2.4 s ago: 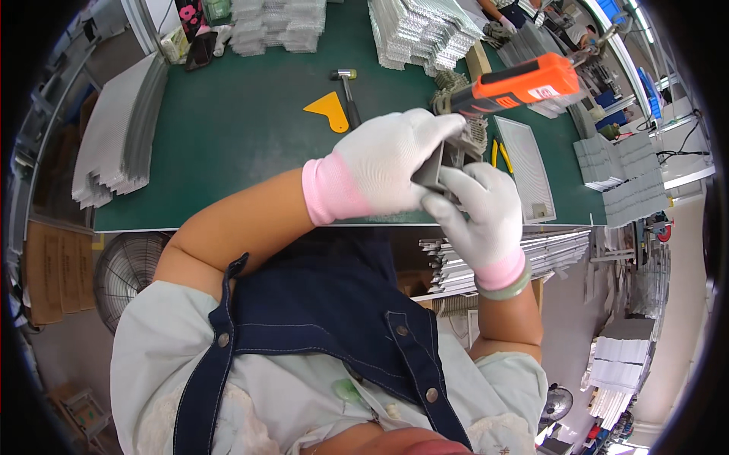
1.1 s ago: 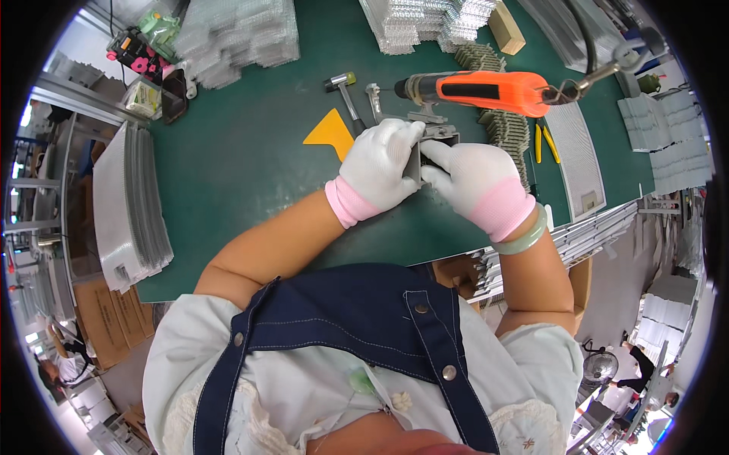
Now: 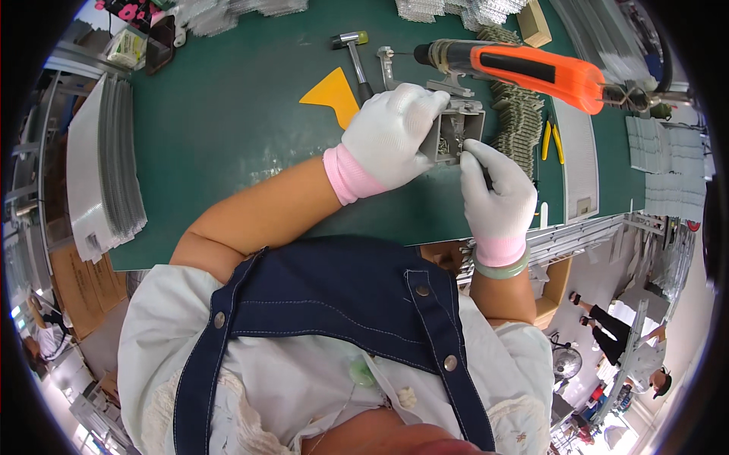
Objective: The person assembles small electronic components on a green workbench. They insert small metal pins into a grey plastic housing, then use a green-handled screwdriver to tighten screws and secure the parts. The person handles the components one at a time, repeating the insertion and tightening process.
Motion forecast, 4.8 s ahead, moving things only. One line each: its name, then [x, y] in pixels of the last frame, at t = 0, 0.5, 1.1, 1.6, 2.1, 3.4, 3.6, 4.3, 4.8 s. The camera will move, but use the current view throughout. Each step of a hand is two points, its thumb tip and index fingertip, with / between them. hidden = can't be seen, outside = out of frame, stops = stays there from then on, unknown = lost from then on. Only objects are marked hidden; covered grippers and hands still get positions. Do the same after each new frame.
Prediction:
grey plastic screw-feeder housing: [454, 130] [462, 128] [463, 128] [465, 125] stops
orange electric screwdriver: [518, 68] [525, 62] [526, 61] [526, 61] [524, 51] stops
right hand: [464, 157]/[469, 144] [466, 153]/[469, 137] [470, 146]/[474, 133] [465, 160]/[469, 141] [473, 146]/[472, 127] [473, 141]/[471, 125] [476, 153]/[472, 133] [474, 142]/[478, 128] [479, 145]/[481, 134]

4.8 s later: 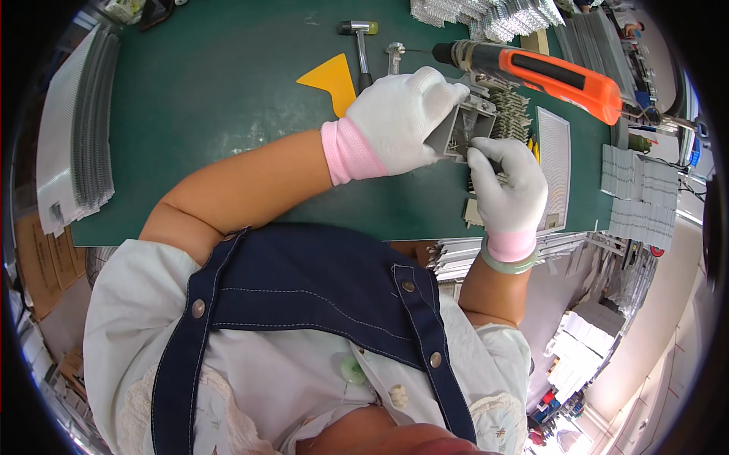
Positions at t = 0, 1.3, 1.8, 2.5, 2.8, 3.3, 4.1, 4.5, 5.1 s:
grey plastic screw-feeder housing: [464, 129] [467, 133] [488, 155] [638, 200] [691, 229] hidden [469, 216] [467, 231] [485, 211]
orange electric screwdriver: [535, 72] [544, 84] [578, 95] hidden hidden hidden [578, 141] [588, 150] [600, 134]
left hand: [439, 153]/[462, 91] [432, 149]/[465, 94] [474, 186]/[493, 113] [428, 165]/[419, 156] [437, 155]/[456, 116] unknown
right hand: [476, 154]/[481, 144] [477, 173]/[475, 154] [518, 174]/[528, 152] [610, 137]/[618, 140] [632, 260]/[640, 258] unknown

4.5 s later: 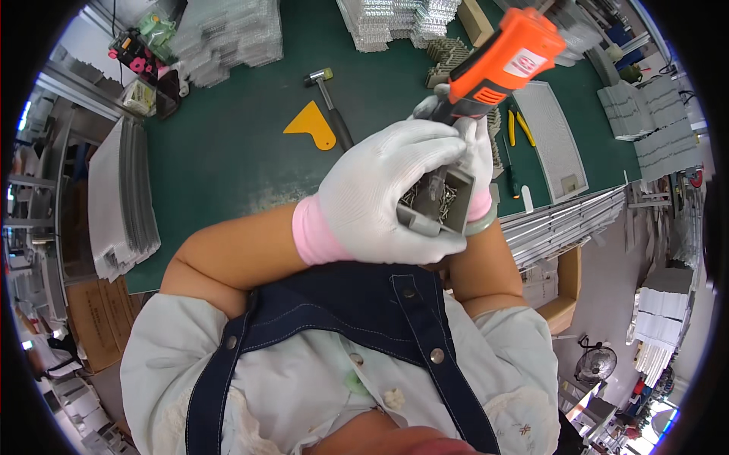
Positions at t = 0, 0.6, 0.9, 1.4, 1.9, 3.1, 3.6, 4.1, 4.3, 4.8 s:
grey plastic screw-feeder housing: [439, 197] [447, 172] [451, 166] [453, 128] [450, 164] [455, 185] [457, 181] [457, 192] [456, 186] [418, 180]
orange electric screwdriver: [499, 66] [500, 46] [501, 44] [489, 25] [502, 49] [504, 61] [495, 54] [493, 60] [490, 60] [480, 46]
green-handled screwdriver: [511, 175] [511, 175] [511, 175] [511, 175] [511, 175] [511, 175] [511, 175] [511, 175] [511, 175] [525, 167]
left hand: [442, 219]/[470, 143] [452, 208]/[468, 125] [457, 204]/[471, 119] [459, 166]/[466, 90] [455, 203]/[473, 120] [451, 234]/[468, 149] [451, 231]/[471, 156] [457, 221]/[470, 151] [450, 229]/[467, 146] [424, 228]/[449, 125]
right hand: [448, 106]/[437, 88] [467, 91]/[450, 69] [472, 90]/[452, 67] [470, 73]/[453, 56] [471, 90]/[455, 69] [467, 107]/[450, 90] [469, 123]/[452, 99] [466, 115]/[450, 97] [467, 110]/[447, 88] [524, 110]/[516, 96]

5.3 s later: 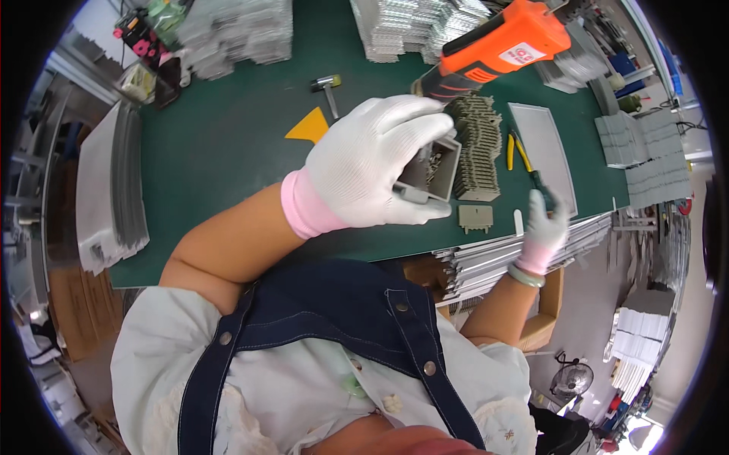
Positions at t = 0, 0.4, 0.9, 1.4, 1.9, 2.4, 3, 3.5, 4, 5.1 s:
grey plastic screw-feeder housing: [431, 169] [438, 175] [440, 179] [454, 178] [454, 182] [455, 183] [452, 184] [448, 189] [453, 197] [379, 116]
orange electric screwdriver: [496, 51] [502, 57] [504, 61] [518, 52] [520, 60] [520, 62] [507, 78] [509, 78] [517, 90] [483, 49]
green-handled screwdriver: [540, 185] [556, 232] [519, 229] [535, 256] [563, 243] [531, 249] [665, 294] [542, 251] [508, 221] hidden
left hand: [431, 208]/[449, 119] [434, 211]/[456, 128] [434, 217]/[460, 134] [447, 216]/[476, 129] [451, 222]/[478, 135] [451, 219]/[475, 135] [451, 219]/[464, 146] [448, 220]/[465, 147] [453, 232]/[472, 156] [444, 140]/[461, 108]
right hand: [536, 193]/[547, 189] [590, 296]/[604, 207] [472, 272]/[522, 216] [534, 292]/[580, 247] [574, 315]/[610, 223] [475, 252]/[500, 226] [655, 355]/[676, 324] [552, 299]/[572, 242] [506, 226]/[524, 230] [463, 149]/[455, 138]

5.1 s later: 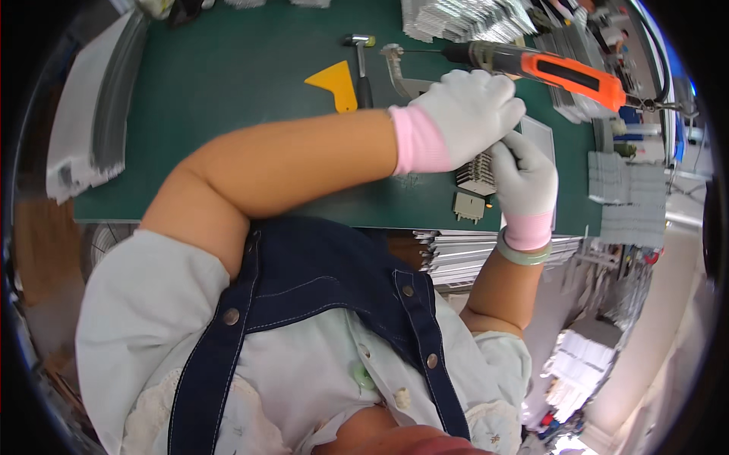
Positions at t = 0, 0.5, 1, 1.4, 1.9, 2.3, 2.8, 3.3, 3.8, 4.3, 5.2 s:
grey plastic screw-feeder housing: [427, 90] [459, 117] [460, 161] [452, 161] [459, 157] [458, 157] [472, 125] [466, 135] [467, 134] [473, 140] [470, 151]
orange electric screwdriver: [544, 71] [564, 87] [517, 111] [513, 119] [514, 118] [515, 114] [527, 72] [521, 83] [522, 83] [528, 96] [525, 111]
left hand: [481, 132]/[508, 110] [471, 131]/[482, 125] [461, 176]/[480, 139] [446, 172]/[471, 144] [450, 174]/[478, 143] [450, 171]/[480, 137] [465, 144]/[490, 105] [459, 155]/[486, 116] [461, 155]/[487, 116] [467, 163]/[490, 131] [459, 172]/[490, 135]
right hand: [497, 145]/[491, 133] [493, 142]/[484, 129] [458, 164]/[457, 161] [449, 164]/[451, 163] [463, 175]/[467, 162] [469, 166]/[470, 157] [494, 163]/[497, 147] [487, 151]/[482, 136] [483, 153]/[482, 137] [471, 144]/[473, 145] [476, 168]/[479, 157]

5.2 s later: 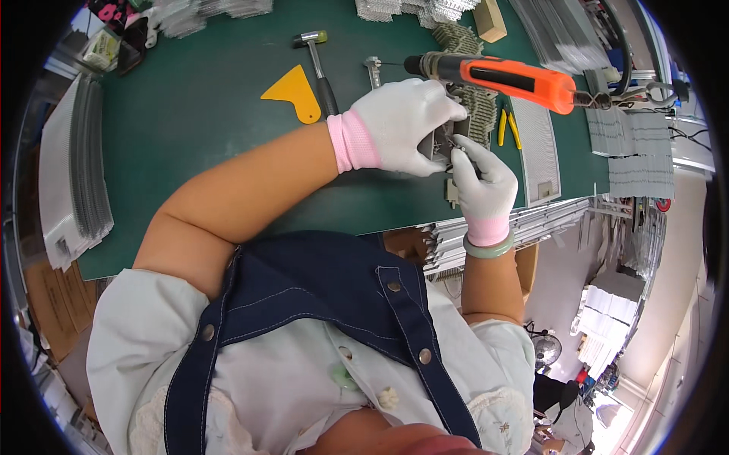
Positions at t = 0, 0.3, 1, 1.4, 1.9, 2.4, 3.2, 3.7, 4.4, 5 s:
grey plastic screw-feeder housing: [444, 136] [446, 139] [446, 132] [447, 133] [447, 133] [442, 136] [437, 134] [447, 118] stops
orange electric screwdriver: [499, 77] [499, 78] [498, 69] [498, 66] [498, 66] [499, 69] [499, 68] [504, 45] [497, 33] [497, 37]
left hand: [437, 161]/[464, 114] [438, 161]/[463, 114] [440, 156]/[464, 108] [440, 154]/[465, 105] [439, 156]/[464, 106] [437, 159]/[459, 109] [434, 156]/[461, 111] [442, 143]/[465, 95] [441, 133]/[463, 82] [444, 137]/[463, 86]
right hand: [456, 152]/[458, 138] [458, 154]/[460, 140] [456, 156]/[460, 135] [459, 154]/[460, 137] [469, 154]/[465, 135] [460, 147]/[458, 140] [443, 142]/[438, 142] [472, 127]/[470, 117] [463, 132]/[462, 116] [464, 154]/[458, 123]

